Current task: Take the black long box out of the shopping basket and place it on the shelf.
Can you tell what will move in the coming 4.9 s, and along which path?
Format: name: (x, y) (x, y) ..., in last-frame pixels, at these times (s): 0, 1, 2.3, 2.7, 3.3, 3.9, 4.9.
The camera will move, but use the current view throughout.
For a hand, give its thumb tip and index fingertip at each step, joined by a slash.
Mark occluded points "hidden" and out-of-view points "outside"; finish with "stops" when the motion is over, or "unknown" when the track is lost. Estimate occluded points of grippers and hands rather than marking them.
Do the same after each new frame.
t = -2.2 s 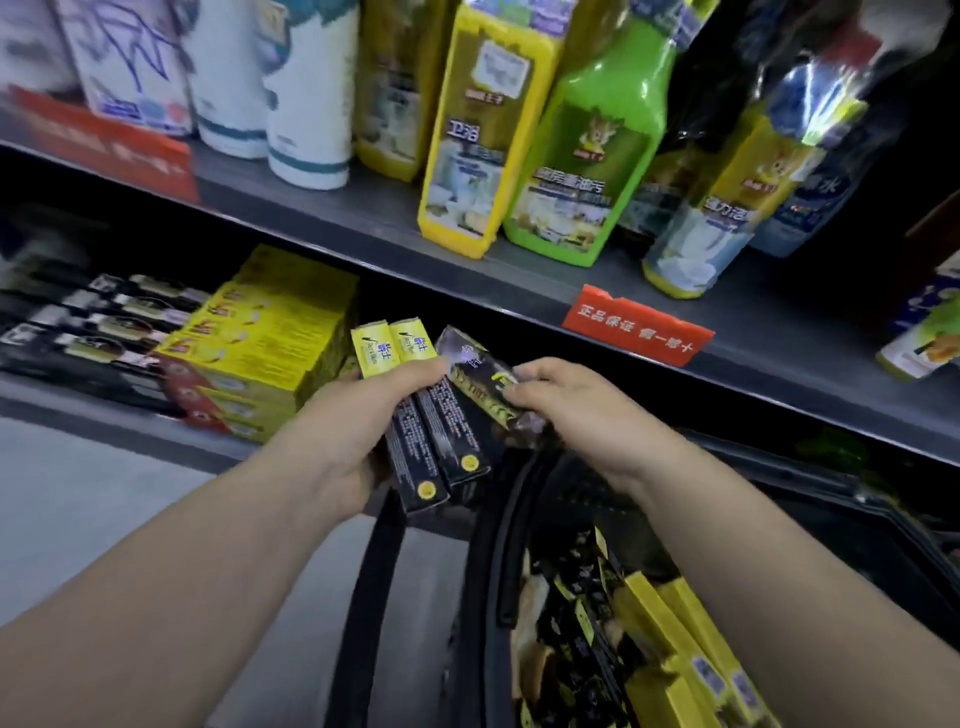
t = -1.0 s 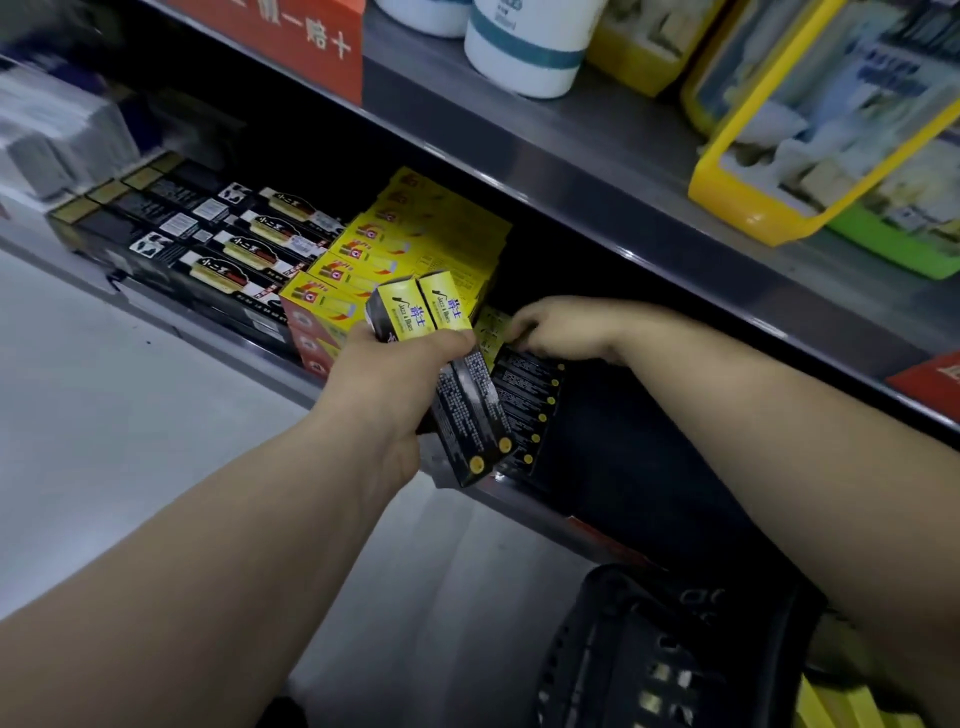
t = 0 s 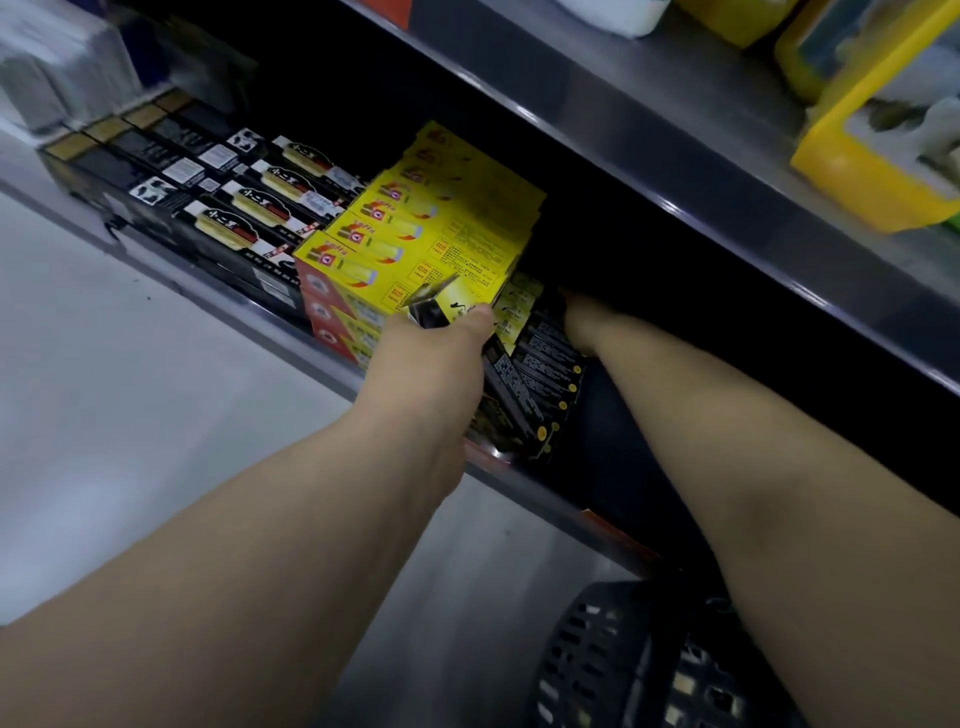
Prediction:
long black box with yellow end: (489, 375) (499, 407) (510, 416) (510, 416) (510, 416) (510, 416) hidden
long black box with yellow end: hidden hidden hidden (760, 643) outside outside outside
left hand: (486, 287)/(453, 314) (417, 279)/(440, 271) outside outside outside outside outside
right hand: (566, 316)/(566, 298) (539, 431)/(521, 380) (869, 713)/(855, 689) (742, 647)/(771, 640) outside outside/(799, 699) outside

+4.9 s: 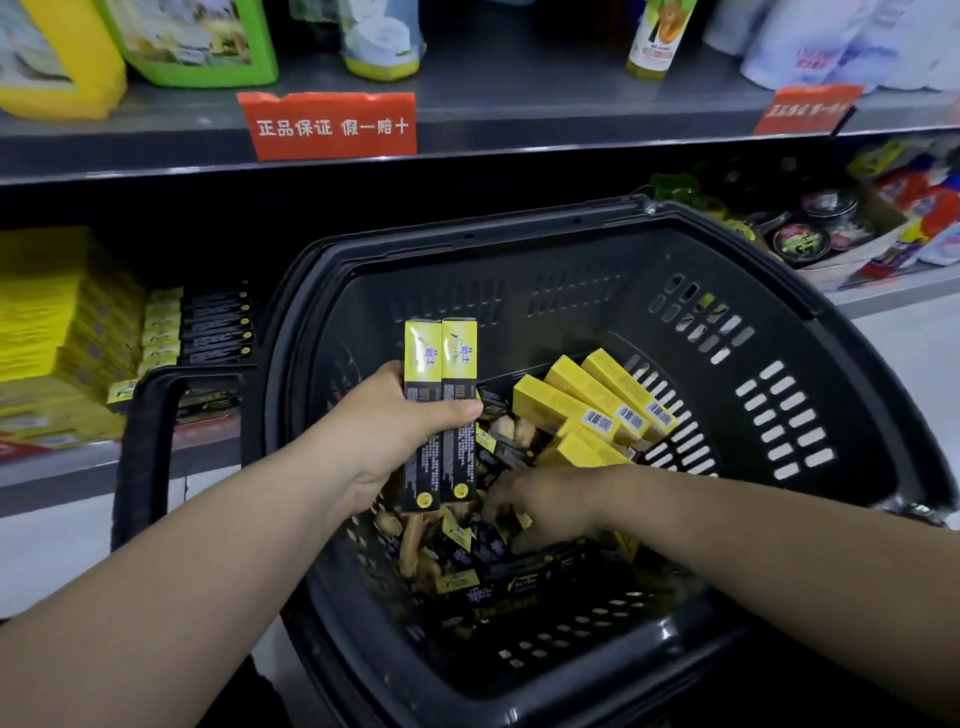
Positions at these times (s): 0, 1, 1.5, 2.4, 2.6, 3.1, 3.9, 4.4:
long black box with yellow end: (423, 414) (419, 403) (406, 387) (395, 380) (320, 349) (93, 336) outside outside
long black box with yellow end: (459, 410) (455, 395) (445, 367) (436, 361) (365, 318) (129, 289) outside outside
long black box with yellow end: hidden (497, 491) (485, 388) (476, 381) (418, 334) (197, 283) outside (18, 363)
long black box with yellow end: hidden hidden hidden (523, 526) (487, 349) (212, 249) (171, 333) (179, 360)
left hand: (484, 416)/(459, 378) (473, 393)/(450, 371) (476, 364)/(447, 346) (472, 368)/(421, 336) (393, 297)/(357, 291) (153, 263)/(134, 275) outside outside
right hand: (513, 546)/(486, 513) (485, 517)/(486, 484) (472, 387)/(472, 371) (490, 512)/(483, 483) (460, 293)/(465, 330) (188, 310)/(218, 251) (213, 327)/(186, 315) (225, 390)/(184, 341)

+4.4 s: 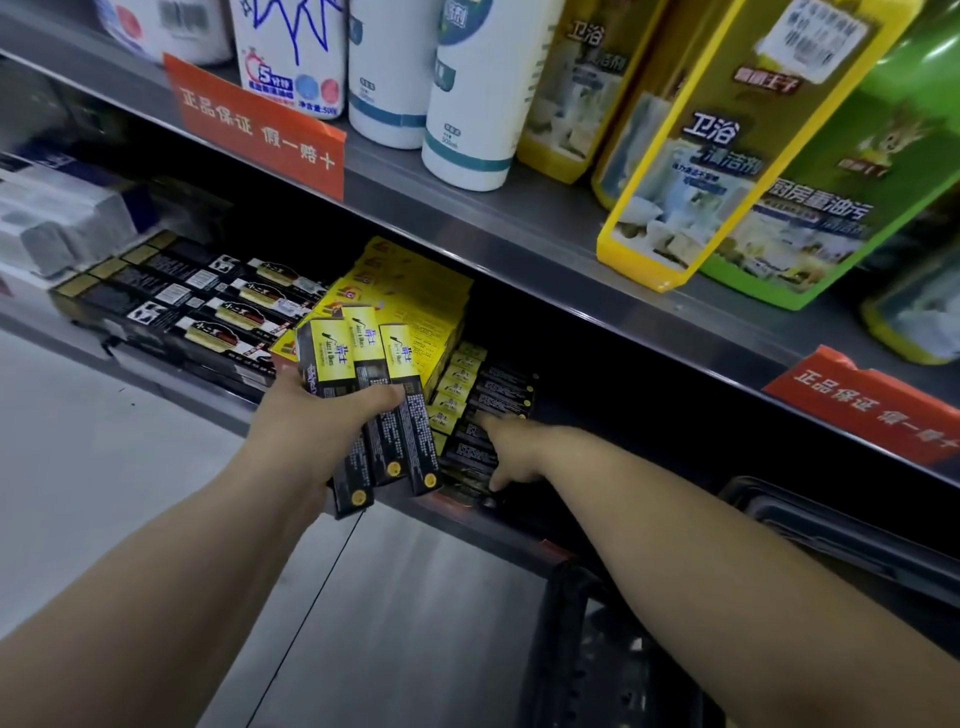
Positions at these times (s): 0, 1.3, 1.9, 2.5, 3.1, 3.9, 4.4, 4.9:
long black box with yellow end: (341, 417) (366, 411) (384, 406) (413, 414) (510, 360) hidden hidden hidden
long black box with yellow end: (377, 396) (397, 389) (524, 374) hidden hidden hidden hidden hidden
long black box with yellow end: (410, 410) (482, 392) hidden hidden hidden hidden hidden hidden
long black box with yellow end: (471, 435) (468, 462) stops
left hand: (398, 380)/(359, 362) (418, 372)/(381, 367) (388, 339)/(360, 367) (414, 361)/(402, 381) (440, 402)/(440, 403) (677, 505)/(685, 483) (886, 711)/(907, 701) outside/(872, 649)
right hand: (489, 488)/(475, 412) (498, 407)/(482, 390) (543, 387)/(553, 354) (482, 400)/(462, 380) (524, 372)/(525, 343) (667, 441)/(657, 436) outside/(718, 693) outside

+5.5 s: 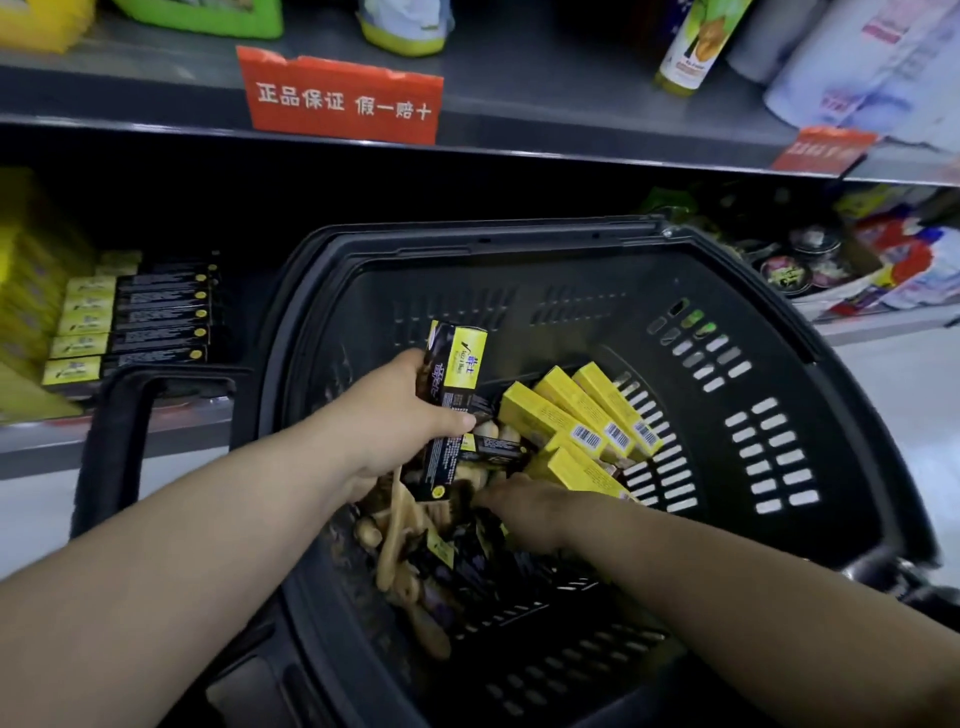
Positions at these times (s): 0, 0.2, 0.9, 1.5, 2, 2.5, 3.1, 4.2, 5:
long black box with yellow end: (449, 410) (442, 407) (428, 426) (428, 421) (427, 418) (412, 410) (402, 385) outside outside
long black box with yellow end: hidden (503, 523) (466, 420) (464, 413) (468, 410) (454, 403) (447, 371) (13, 328) outside
long black box with yellow end: (492, 447) (492, 447) (498, 448) (502, 452) (510, 417) (488, 407) (483, 372) outside outside
long black box with yellow end: hidden hidden hidden hidden hidden hidden (507, 498) (137, 242) (145, 267)
left hand: (477, 420)/(465, 369) (467, 417)/(463, 378) (476, 421)/(468, 394) (472, 408)/(458, 383) (501, 414)/(478, 371) (485, 405)/(452, 360) (484, 377)/(444, 330) (6, 279)/(27, 310) outside
right hand: (505, 537)/(471, 494) (481, 491)/(476, 460) (500, 464)/(505, 436) (503, 389)/(490, 389) (491, 313)/(473, 351) (503, 542)/(489, 498) (502, 433)/(504, 421) (101, 243)/(103, 266) (151, 274)/(153, 265)

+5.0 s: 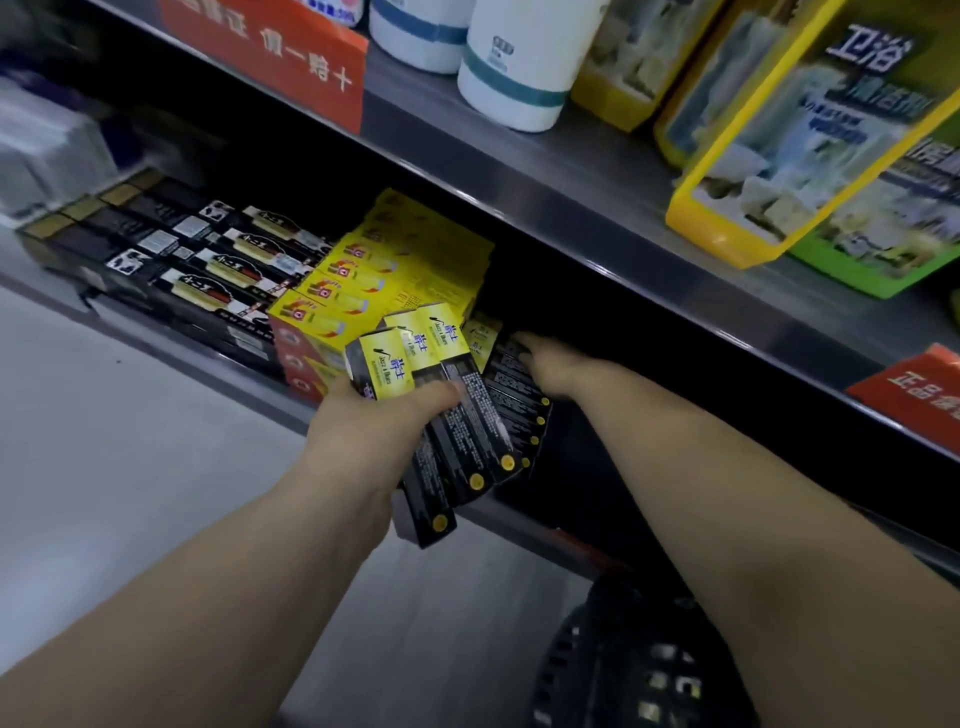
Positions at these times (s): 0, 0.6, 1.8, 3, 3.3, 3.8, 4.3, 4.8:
long black box with yellow end: (408, 437) (436, 421) (481, 425) (487, 425) (493, 395) (483, 415) (478, 413) (492, 420)
long black box with yellow end: (444, 408) (466, 392) (511, 402) (514, 353) hidden hidden hidden hidden
long black box with yellow end: (474, 393) (504, 375) hidden hidden hidden hidden hidden hidden
left hand: (466, 384)/(417, 366) (481, 361)/(449, 368) (511, 371)/(496, 369) (502, 364)/(484, 389) (490, 339)/(486, 381) (384, 334)/(402, 336) (390, 336)/(408, 337) (485, 377)/(495, 383)
right hand: (513, 357)/(509, 343) (506, 393)/(501, 373) (494, 453)/(475, 395) (551, 357)/(519, 337) (502, 450)/(505, 405) (509, 449)/(494, 411) (492, 460)/(490, 416) (503, 467)/(505, 397)

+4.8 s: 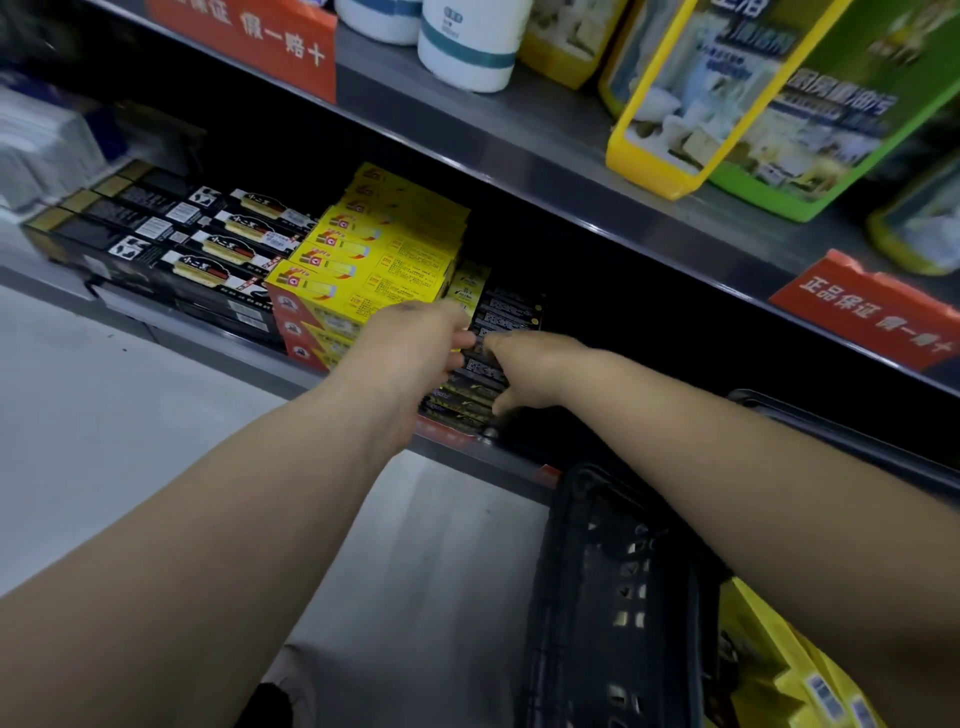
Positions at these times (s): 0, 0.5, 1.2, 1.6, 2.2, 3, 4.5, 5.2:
long black box with yellow end: hidden hidden (736, 624) (796, 606) (789, 617) (758, 597) (786, 617) (777, 598)
long black box with yellow end: hidden hidden hidden hidden outside (805, 608) (845, 618) (832, 605)
long black box with yellow end: hidden hidden hidden hidden hidden outside (797, 624) (800, 613)
left hand: (462, 315)/(471, 320) (758, 492)/(752, 477) (877, 610)/(821, 541) (855, 655)/(799, 573) (848, 626)/(817, 596) (827, 651)/(777, 568) (922, 693)/(833, 590) (869, 651)/(831, 568)
right hand: (489, 407)/(487, 347) (772, 496)/(783, 491) (724, 602)/(722, 588) (852, 583)/(805, 616) (687, 679)/(667, 647) outside/(691, 697) (884, 545)/(817, 551) (696, 581)/(683, 549)

